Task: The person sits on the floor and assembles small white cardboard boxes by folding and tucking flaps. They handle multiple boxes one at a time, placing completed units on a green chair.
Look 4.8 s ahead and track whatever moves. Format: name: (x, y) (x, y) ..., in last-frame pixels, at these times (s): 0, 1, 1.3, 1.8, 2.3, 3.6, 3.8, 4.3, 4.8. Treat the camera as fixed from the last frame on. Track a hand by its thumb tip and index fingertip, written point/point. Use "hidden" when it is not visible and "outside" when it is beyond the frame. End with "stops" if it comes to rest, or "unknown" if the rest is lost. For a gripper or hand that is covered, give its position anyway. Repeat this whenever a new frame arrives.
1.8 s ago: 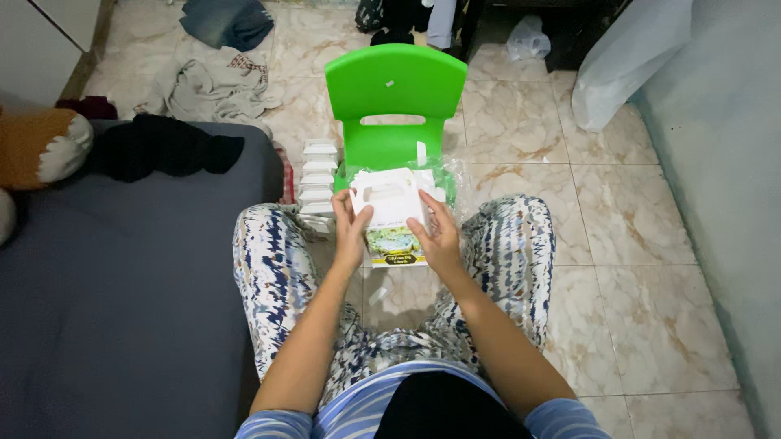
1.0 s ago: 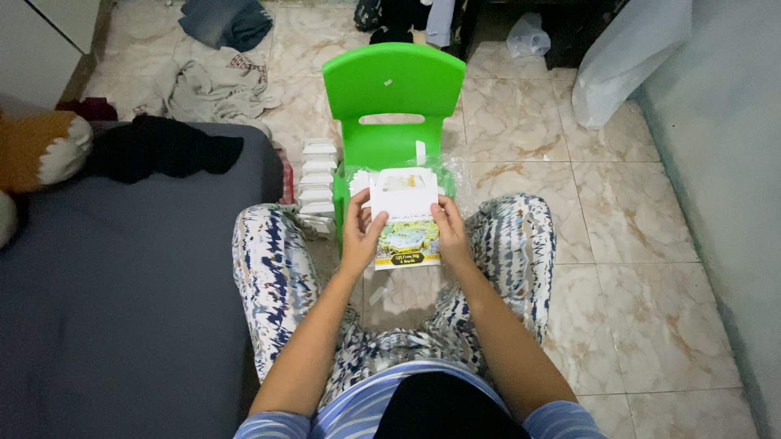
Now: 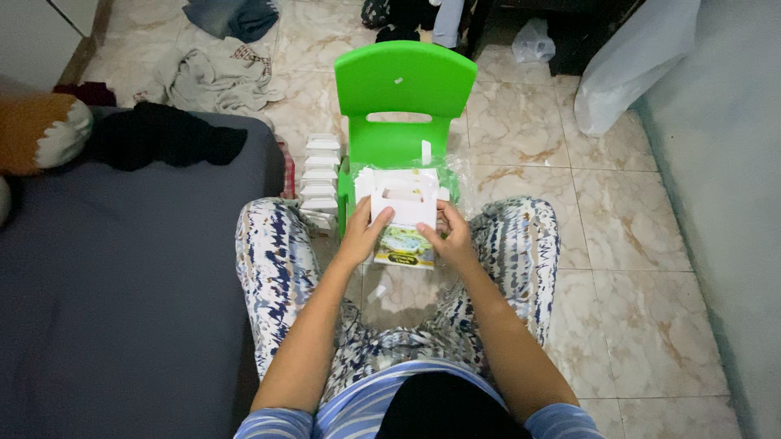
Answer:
white printed cardboard box with handles: (405, 224) (391, 240) (391, 243) (390, 250) (392, 247) (392, 233) (392, 234) (392, 231) (390, 239)
left hand: (390, 211)/(385, 195) (374, 203)/(381, 209) (374, 202)/(384, 212) (383, 208)/(391, 219) (379, 205)/(389, 215) (364, 198)/(373, 202) (364, 198)/(373, 201) (365, 197)/(373, 202) (371, 200)/(379, 209)
right hand: (418, 225)/(424, 205) (413, 236)/(409, 217) (411, 238)/(415, 233) (418, 244)/(417, 241) (419, 240)/(419, 231) (409, 226)/(416, 216) (410, 225)/(417, 215) (415, 221)/(419, 216) (415, 233)/(414, 223)

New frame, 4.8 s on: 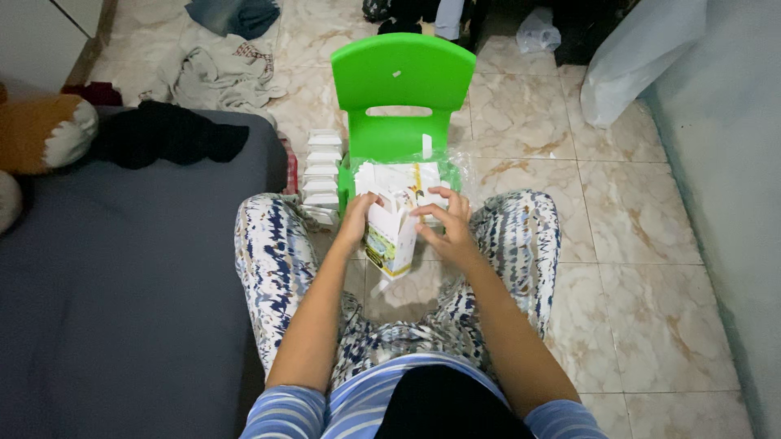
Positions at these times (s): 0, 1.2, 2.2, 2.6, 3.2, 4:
white printed cardboard box with handles: (390, 237) (403, 219) (411, 212) (405, 224) (371, 194) (396, 214)
left hand: (371, 197)/(379, 206) (411, 223)/(406, 213) (380, 205)/(376, 201) (394, 208)/(392, 205) (379, 202)/(355, 189) (396, 219)/(399, 199)
right hand: (415, 230)/(413, 219) (423, 214)/(425, 209) (438, 205)/(436, 202) (452, 199)/(441, 205) (457, 194)/(437, 184) (414, 223)/(413, 213)

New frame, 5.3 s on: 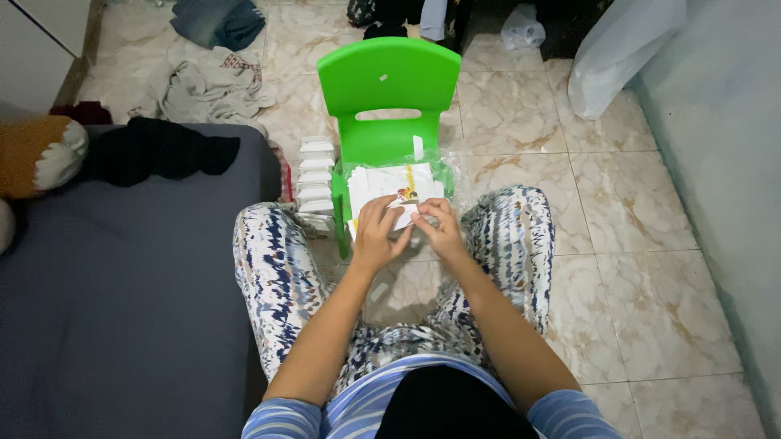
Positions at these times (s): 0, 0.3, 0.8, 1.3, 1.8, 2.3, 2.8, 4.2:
left hand: (407, 227)/(400, 210) (404, 220)/(403, 210) (387, 205)/(383, 203) (403, 233)/(391, 203) (375, 203)/(366, 189) (372, 203)/(374, 204) (395, 215)/(395, 205) (385, 205)/(376, 204)
right hand: (414, 218)/(417, 214) (416, 217)/(418, 211) (416, 214)/(420, 209) (420, 211)/(424, 207) (419, 209)/(439, 177) (414, 213)/(417, 209) (408, 218)/(411, 206) (422, 209)/(422, 202)

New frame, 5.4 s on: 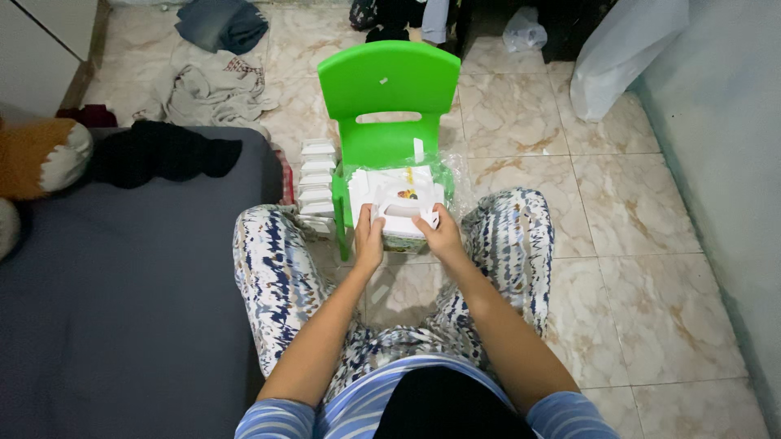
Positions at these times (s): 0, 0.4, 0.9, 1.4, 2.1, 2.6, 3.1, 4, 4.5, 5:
white printed cardboard box with handles: (404, 222) (403, 222) (402, 212) (413, 216) (417, 224) (399, 217) (400, 215) (389, 199) (389, 196) (387, 192)
left hand: (380, 219)/(380, 213) (392, 219)/(380, 210) (412, 227)/(378, 202) (414, 256)/(402, 213) (405, 230)/(392, 192) (382, 208)/(363, 192) (388, 204)/(365, 194) (373, 203)/(367, 196) (372, 194)/(361, 195) (374, 195)/(359, 185)
right hand: (415, 217)/(420, 214) (413, 218)/(420, 214) (427, 211)/(417, 210) (428, 215)/(424, 216) (438, 201)/(433, 199) (437, 202)/(438, 189) (424, 202)/(430, 201) (408, 203)/(409, 182) (406, 191)/(419, 189) (404, 189)/(415, 180)

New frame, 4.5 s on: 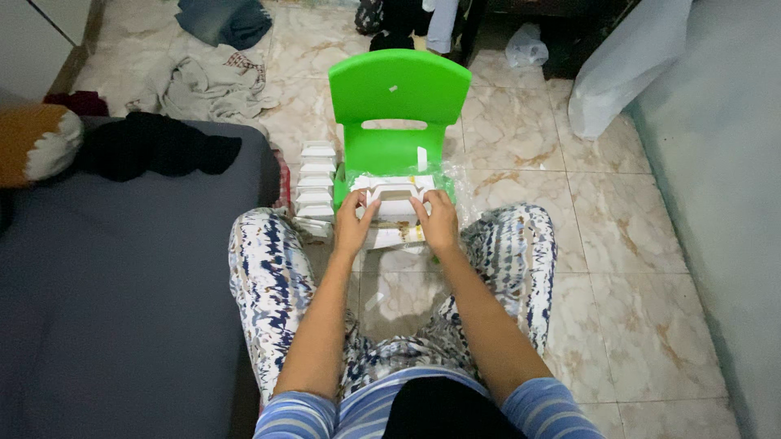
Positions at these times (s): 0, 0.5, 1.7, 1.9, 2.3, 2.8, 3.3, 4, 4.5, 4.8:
white printed cardboard box with handles: (394, 204) (391, 199) (391, 191) (392, 189) (393, 179) (386, 177) (382, 178) (392, 174) stops
left hand: (378, 201)/(366, 201) (379, 202)/(364, 191) (379, 196)/(363, 188) (379, 195)/(365, 185) (392, 200)/(376, 167) (383, 199)/(369, 163) (381, 200)/(362, 165) (374, 185)/(373, 175) (381, 180)/(380, 173) (376, 182)/(379, 170)
right hand: (412, 200)/(424, 199) (409, 198)/(421, 189) (403, 197)/(420, 185) (403, 194)/(421, 181) (406, 177)/(415, 161) (399, 170)/(396, 156) (399, 174)/(398, 168) (411, 177)/(406, 162) (411, 176)/(408, 165) (410, 176)/(406, 172)

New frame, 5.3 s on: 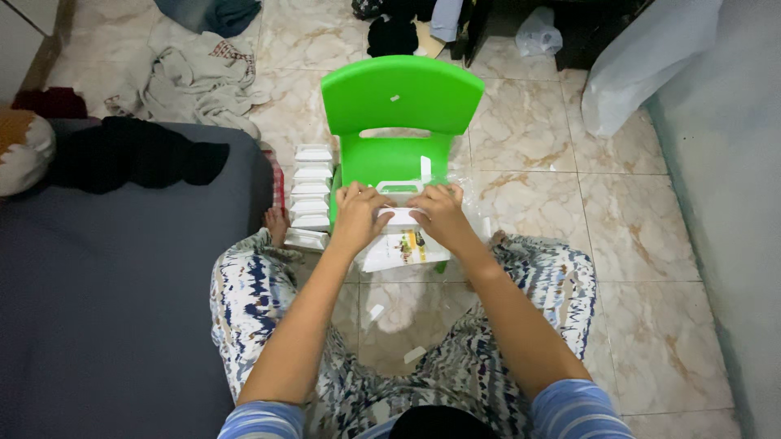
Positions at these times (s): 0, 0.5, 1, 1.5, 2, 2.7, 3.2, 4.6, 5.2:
left hand: (391, 217)/(392, 206) (387, 216)/(390, 209) (379, 217)/(385, 208) (379, 221)/(388, 211) (381, 224)/(389, 216) (385, 226)/(380, 190) stops
right hand: (413, 214)/(409, 207) (412, 212)/(410, 211) (411, 234)/(408, 205) (415, 230)/(407, 213) (418, 224)/(407, 216) (421, 212)/(417, 205) (434, 195)/(431, 192) (415, 211)/(428, 200) (419, 220)/(427, 200)

